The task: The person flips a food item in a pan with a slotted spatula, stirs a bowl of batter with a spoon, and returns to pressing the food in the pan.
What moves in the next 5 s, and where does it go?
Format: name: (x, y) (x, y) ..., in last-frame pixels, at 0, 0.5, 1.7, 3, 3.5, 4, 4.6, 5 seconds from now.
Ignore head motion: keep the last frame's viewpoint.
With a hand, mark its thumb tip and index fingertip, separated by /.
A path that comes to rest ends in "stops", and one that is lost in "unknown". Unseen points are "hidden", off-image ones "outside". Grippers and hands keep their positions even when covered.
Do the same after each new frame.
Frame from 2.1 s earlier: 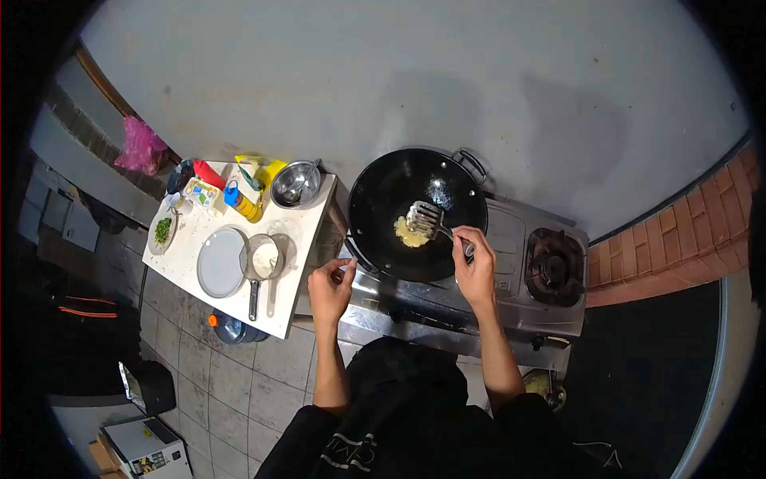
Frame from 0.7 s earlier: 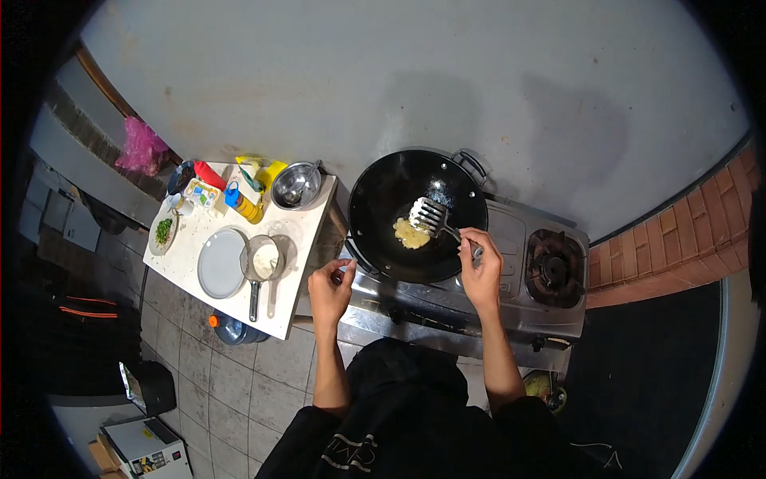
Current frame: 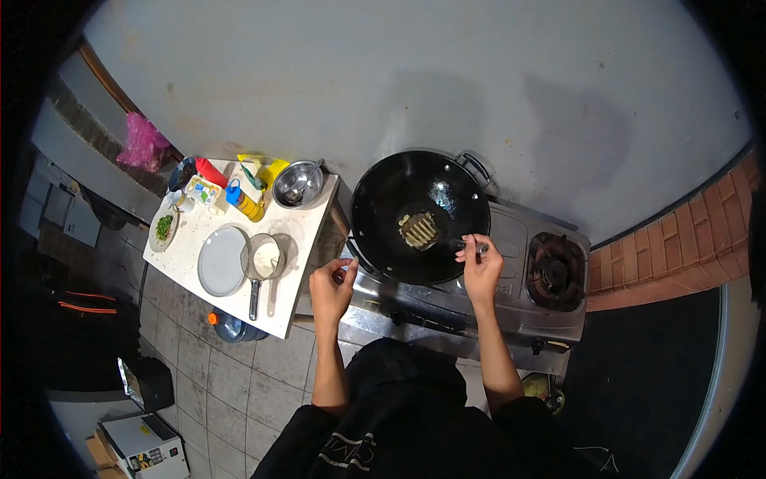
slotted spatula: (445, 241) (446, 237) (450, 238) (472, 241) (469, 242) (477, 249) stops
right hand: (467, 238)/(466, 237) (468, 234)/(467, 235) (474, 233)/(472, 235) (504, 238)/(499, 240) (500, 237)/(493, 239) (510, 245)/(503, 246) (504, 252)/(499, 250) (503, 250)/(498, 250)

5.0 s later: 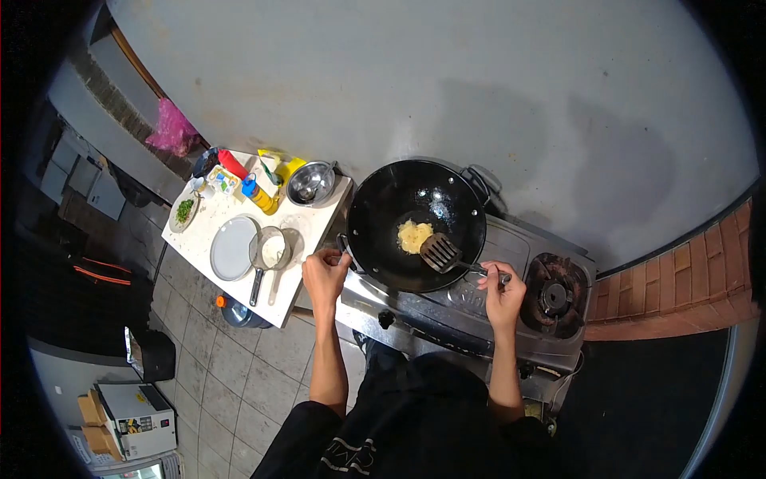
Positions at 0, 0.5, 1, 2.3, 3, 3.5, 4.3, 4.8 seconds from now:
slotted spatula: (463, 265) (464, 266) (466, 261) (449, 258) (461, 252) (454, 267) (438, 258) (438, 258)
left hand: (345, 254)/(337, 255) (340, 251)/(332, 252) (338, 253)/(330, 250) (349, 262)/(339, 251) (361, 279)/(353, 268) (355, 276)/(346, 266) stops
right hand: (490, 266)/(486, 265) (492, 269)/(487, 267) (499, 270)/(492, 267) (473, 260)/(468, 259) (492, 259)/(487, 257) (475, 276)/(474, 272) (458, 262)/(456, 260) (457, 261)/(456, 260)

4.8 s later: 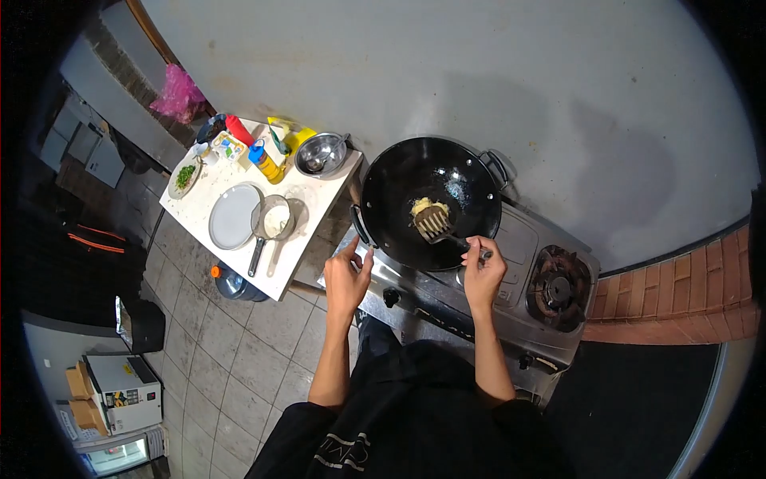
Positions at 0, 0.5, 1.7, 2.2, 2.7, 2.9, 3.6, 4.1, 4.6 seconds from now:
slotted spatula: (454, 237) (457, 235) (480, 238) (480, 235) (465, 233) stops
left hand: (370, 253)/(357, 236) (370, 251)/(357, 232) (360, 227)/(352, 213) stops
right hand: (473, 242)/(471, 241) (476, 241)/(475, 239) (505, 243)/(502, 242) (498, 236)/(499, 235) (480, 233)/(481, 233) stops

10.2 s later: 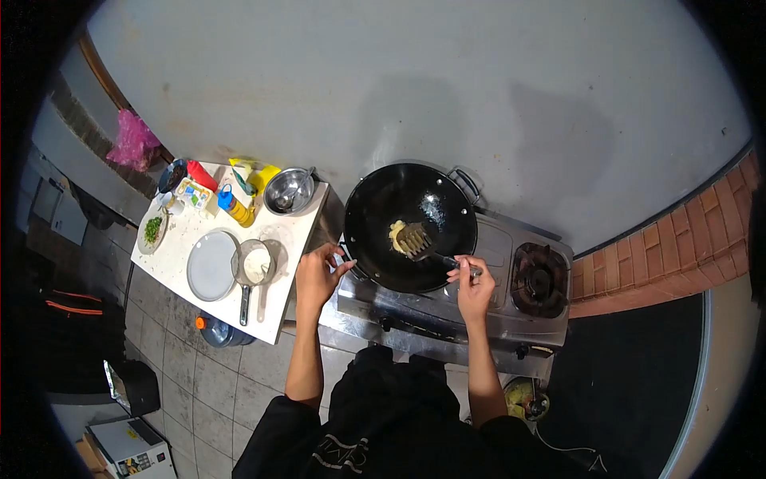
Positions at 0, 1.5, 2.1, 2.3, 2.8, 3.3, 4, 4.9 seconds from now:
slotted spatula: (438, 255) (431, 248) (431, 248) (431, 247) (440, 243) (461, 243) (451, 247) (451, 244)
right hand: (462, 262)/(460, 259) (447, 248)/(445, 251) (446, 247)/(445, 251) (446, 247)/(444, 250) (463, 237)/(458, 240) (466, 237)/(473, 240) (459, 234)/(466, 242) (459, 239)/(464, 243)

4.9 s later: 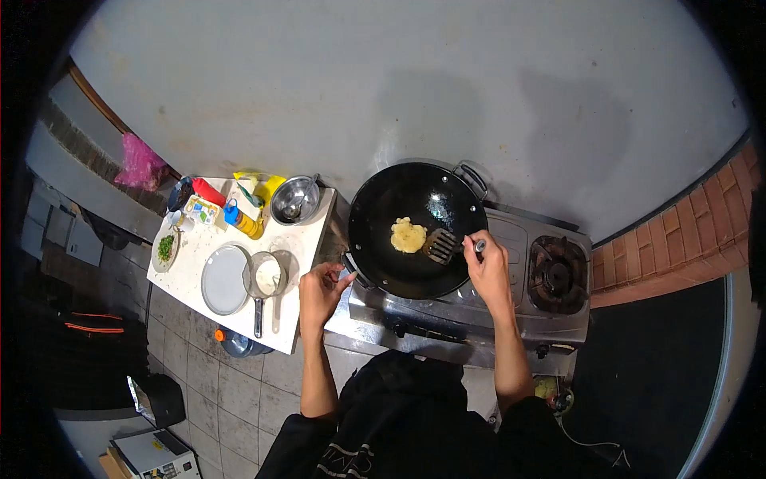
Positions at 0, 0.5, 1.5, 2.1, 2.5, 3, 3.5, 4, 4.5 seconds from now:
slotted spatula: (458, 247) (460, 238) (450, 236) (458, 240) (413, 245) (439, 246) (447, 248) (444, 253) (443, 253)
small yellow fritter: (408, 236) (409, 235) (391, 229) (385, 244) (388, 243) (415, 243) stops
left hand: (352, 277)/(339, 270) (353, 277)/(339, 272) (338, 275)/(326, 274) (322, 282)/(314, 283) (342, 282)/(335, 284) (347, 282)/(339, 282) (348, 276)/(339, 278) (356, 274)/(342, 277) (357, 275)/(343, 277)
right hand: (466, 241)/(472, 244) (469, 237)/(473, 236) (479, 233)/(473, 233) (481, 237)/(478, 236) (426, 238)/(428, 239) (453, 237)/(454, 241) (472, 236)/(467, 243) (461, 249)/(461, 253) (460, 248)/(459, 253)

